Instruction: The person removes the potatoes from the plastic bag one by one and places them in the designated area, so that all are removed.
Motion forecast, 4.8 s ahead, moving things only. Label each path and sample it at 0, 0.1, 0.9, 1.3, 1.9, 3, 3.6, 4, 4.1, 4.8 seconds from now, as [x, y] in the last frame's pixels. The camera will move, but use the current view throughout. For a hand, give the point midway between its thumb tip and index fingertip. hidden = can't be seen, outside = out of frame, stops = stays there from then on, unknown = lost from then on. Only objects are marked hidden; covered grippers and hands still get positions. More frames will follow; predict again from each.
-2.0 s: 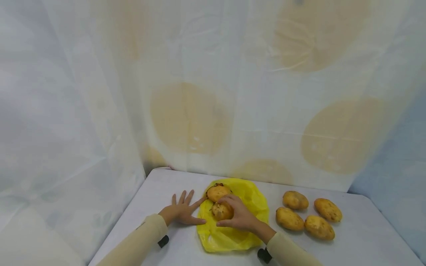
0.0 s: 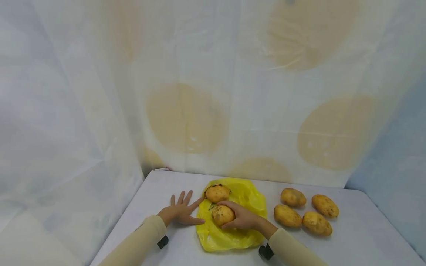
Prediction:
large oblong speckled potato: [223, 215] [223, 215] [221, 217] [223, 219] [225, 222] [240, 215] [251, 213] [267, 209] [271, 207] hidden
right hand: [220, 215] [220, 214] [220, 216] [221, 217] [223, 221] [236, 215] [247, 212] [263, 208] [267, 207] unknown

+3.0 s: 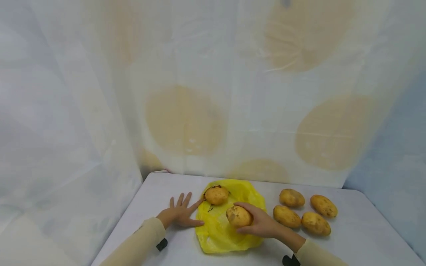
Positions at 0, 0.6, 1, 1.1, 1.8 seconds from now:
large oblong speckled potato: [239, 216] [250, 213] [266, 209] [270, 208] hidden
right hand: [236, 216] [247, 213] [262, 208] [266, 208] unknown

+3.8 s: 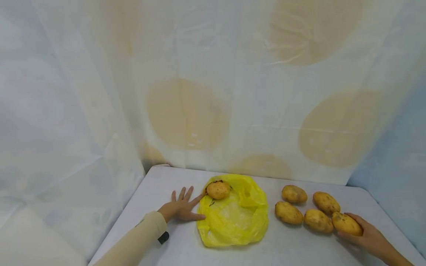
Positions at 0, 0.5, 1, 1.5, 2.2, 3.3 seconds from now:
right hand: [343, 221] [343, 224] [343, 225] [351, 212] [332, 197] unknown

